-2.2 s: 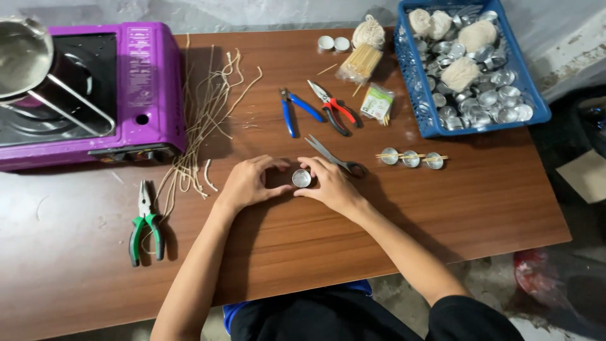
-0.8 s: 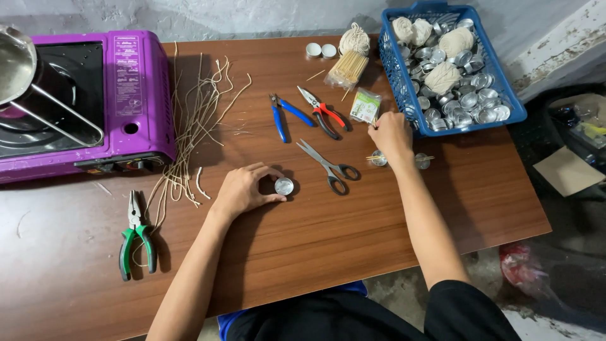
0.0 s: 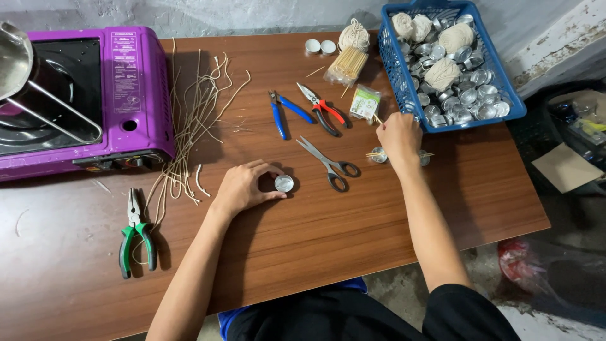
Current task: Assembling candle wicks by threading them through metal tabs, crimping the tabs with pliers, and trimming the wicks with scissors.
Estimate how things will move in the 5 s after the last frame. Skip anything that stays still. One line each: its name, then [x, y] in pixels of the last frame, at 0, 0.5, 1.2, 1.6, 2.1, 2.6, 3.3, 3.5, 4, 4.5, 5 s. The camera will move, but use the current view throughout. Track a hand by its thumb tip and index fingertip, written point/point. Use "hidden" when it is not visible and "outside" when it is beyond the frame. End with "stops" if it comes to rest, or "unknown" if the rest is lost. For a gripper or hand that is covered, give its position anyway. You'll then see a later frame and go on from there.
blue-handled wire cutters: [283, 108] [283, 108] [283, 108] [283, 108] [278, 108] [262, 154] [257, 152] stops
pair of wooden toothpicks: [379, 120] [320, 159] [298, 167] stops
left hand: [286, 197]/[282, 174] [286, 200]/[280, 173] [213, 141]/[198, 127] [214, 135]/[210, 131] [211, 134]/[212, 139] [217, 134]/[214, 139] [220, 136]/[218, 143] stops
right hand: [385, 128]/[385, 132] [332, 167]/[332, 170] [315, 170]/[319, 161] [299, 148]/[303, 133] [275, 132]/[296, 110] [270, 144]/[263, 161] [265, 145]/[252, 161] [263, 147]/[252, 160] [262, 148]/[255, 159] [262, 148]/[256, 158] [268, 140]/[258, 158]

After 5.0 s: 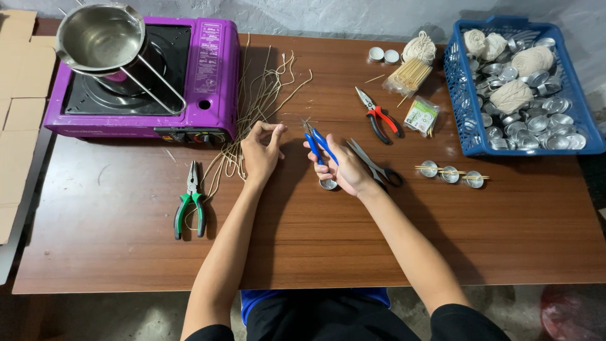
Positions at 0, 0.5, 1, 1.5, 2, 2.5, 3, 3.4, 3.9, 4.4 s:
blue-handled wire cutters: [315, 141] [318, 137] [313, 149] [351, 106] [329, 105] [336, 107] stops
pair of wooden toothpicks: [344, 168] [344, 168] [344, 168] [344, 168] [344, 168] [339, 163] [341, 161] [334, 157] [334, 153] [334, 151]
thin piece of wire: [288, 125] [284, 123] [278, 122] [278, 122] [281, 124] [284, 123] [287, 125] [308, 134] [323, 151] [328, 152]
left hand: [282, 126]/[279, 130] [279, 124]/[277, 129] [275, 123]/[274, 128] [276, 124]/[275, 128] [280, 127]/[277, 129] [282, 126]/[279, 125] [286, 128]/[282, 126] [303, 140]/[302, 131] [321, 154]/[321, 148] [325, 156]/[326, 151]
right hand: [326, 134]/[313, 150] [325, 131]/[312, 143] [334, 137]/[299, 153] [344, 121]/[356, 106] [328, 119]/[342, 98] [342, 165]/[344, 161] [350, 165]/[353, 165] [333, 164]/[333, 159] [337, 158]/[333, 149] [338, 154]/[334, 148]

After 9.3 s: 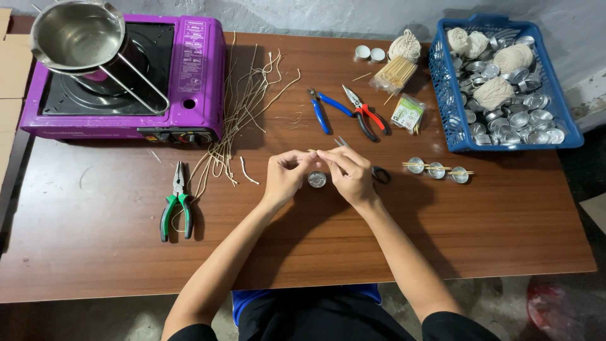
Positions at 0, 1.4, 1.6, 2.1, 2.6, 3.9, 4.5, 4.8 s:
pair of wooden toothpicks: [316, 152] [318, 149] [320, 149] [322, 159] [312, 168] [315, 161] [318, 160] [319, 158]
left hand: [317, 154]/[319, 157] [317, 158]/[317, 151] [316, 162]/[317, 156] [298, 161]/[299, 167] [309, 164]/[310, 160] [307, 160]/[310, 156] [316, 158]/[315, 159] [319, 159]/[320, 153]
right hand: [324, 152]/[317, 154] [323, 151]/[317, 149] [326, 151]/[319, 150] [327, 161]/[318, 162] [316, 165]/[313, 166] [315, 161]/[315, 158] [320, 158]/[316, 153] [321, 158]/[316, 154]

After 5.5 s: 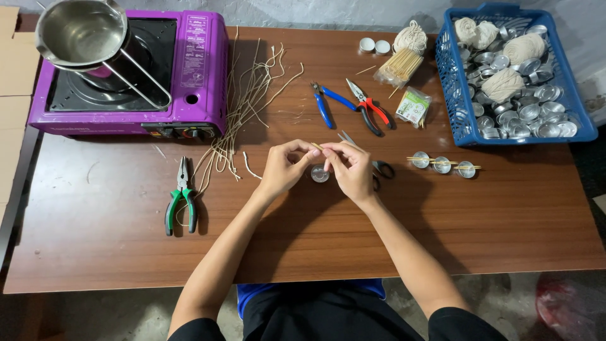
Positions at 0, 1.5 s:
pair of wooden toothpicks: [320, 149] [310, 159]
thin piece of wire: [319, 150] [308, 156]
left hand: [319, 151]/[317, 150] [300, 148]/[303, 152]
right hand: [325, 148]/[321, 147] [318, 157]/[316, 160]

